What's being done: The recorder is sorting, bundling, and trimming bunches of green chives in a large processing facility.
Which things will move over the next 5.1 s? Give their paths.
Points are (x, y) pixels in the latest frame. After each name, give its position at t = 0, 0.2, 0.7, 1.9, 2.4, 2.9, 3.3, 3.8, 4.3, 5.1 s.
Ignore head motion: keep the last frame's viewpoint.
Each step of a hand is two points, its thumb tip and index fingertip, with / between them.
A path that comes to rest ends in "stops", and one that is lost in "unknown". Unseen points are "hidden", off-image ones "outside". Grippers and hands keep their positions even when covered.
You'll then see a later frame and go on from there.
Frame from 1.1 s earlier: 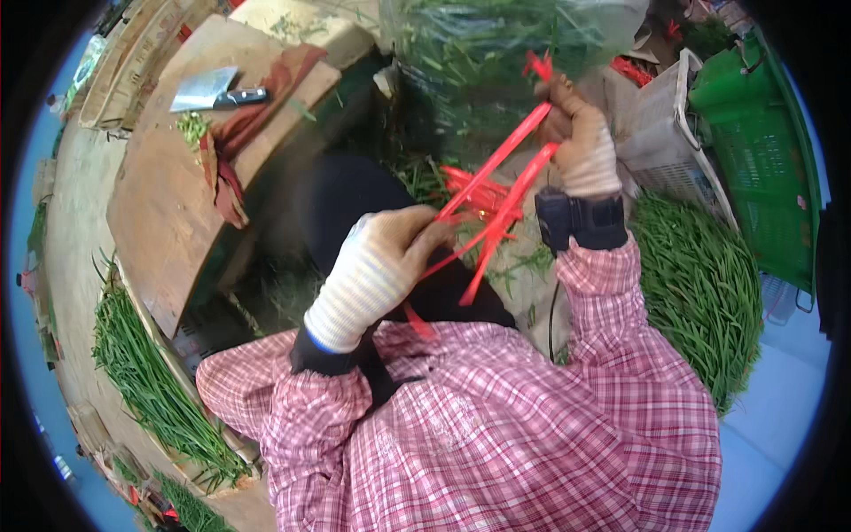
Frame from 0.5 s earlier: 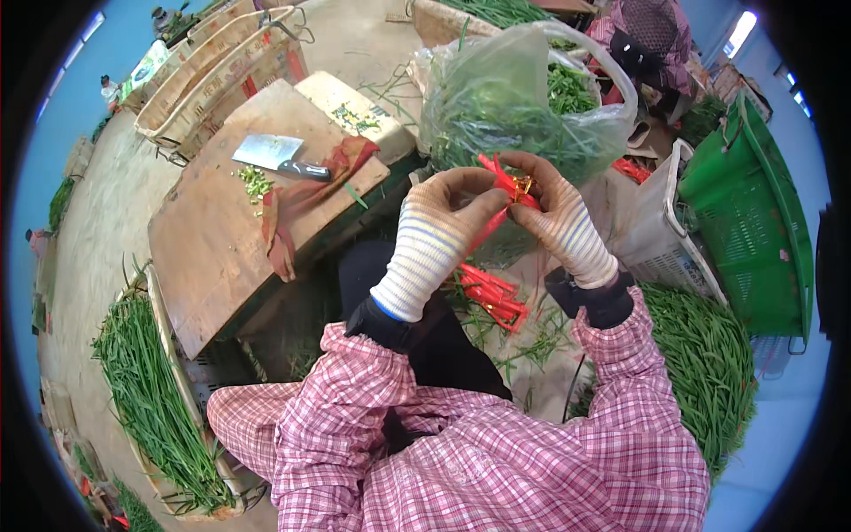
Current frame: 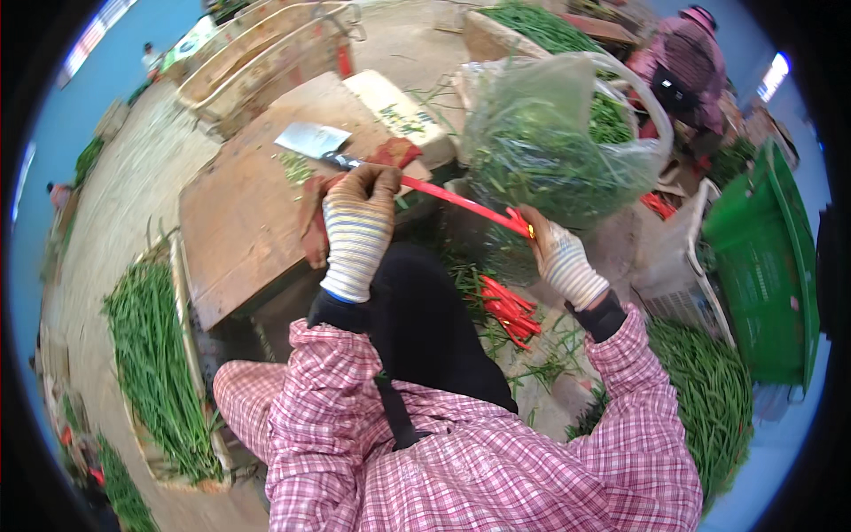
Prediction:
single red tie strip: (460, 202) (332, 179) (408, 252) (441, 348) (463, 363) (417, 271) (390, 201) (314, 223) (286, 216) (237, 194)
bunch of red tie strips: (521, 223) (511, 259) hidden hidden hidden hidden hidden hidden hidden hidden
cleaver with black handle: (319, 142) (319, 142) (312, 140) (268, 184) (361, 119) (339, 119) stops
reddish-brown cloth: (319, 206) (319, 206) (345, 190) (412, 294) (424, 294) (375, 228) (349, 148) (358, 139) stops
small pile of chive trimmings: (295, 168) (295, 168) (295, 168) (323, 244) hidden hidden hidden hidden hidden hidden
left hand: (392, 167)/(394, 174) (217, 191)/(225, 194) (330, 198)/(327, 202) (432, 327)/(427, 322) (431, 321)/(426, 314) (311, 201)/(326, 205) (247, 212)/(257, 223) (231, 264)/(237, 239) (204, 271)/(208, 261) (175, 237)/(180, 234)
right hand: (534, 237)/(524, 207) (521, 272)/(514, 248) (342, 169)/(344, 146) (303, 168)/(295, 160) (396, 142)/(400, 125) (381, 239)/(351, 220) (332, 154)/(311, 134) (303, 230)/(290, 242) (369, 118)/(346, 121) (296, 134)/(288, 138)

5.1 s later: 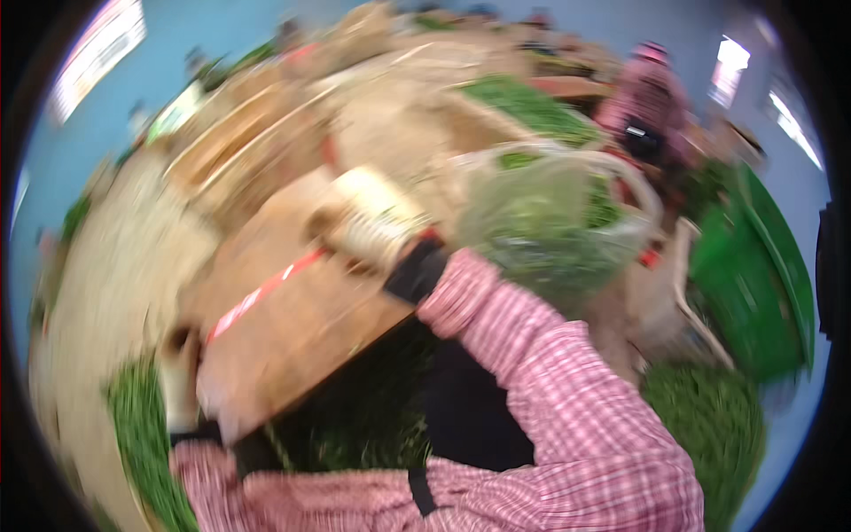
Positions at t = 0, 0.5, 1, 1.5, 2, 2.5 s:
single red tie strip: (263, 290) (284, 307) (256, 320) stops
left hand: (196, 327)/(201, 324) (239, 325)/(217, 297) (184, 502)/(177, 493) (252, 526)/(227, 522) (246, 528)/(233, 519) (254, 523)/(235, 520)
right hand: (328, 235)/(318, 237) (331, 235)/(330, 235) (273, 372)/(271, 371) (240, 509)/(191, 510) (203, 487)/(183, 487) (222, 483)/(206, 482)

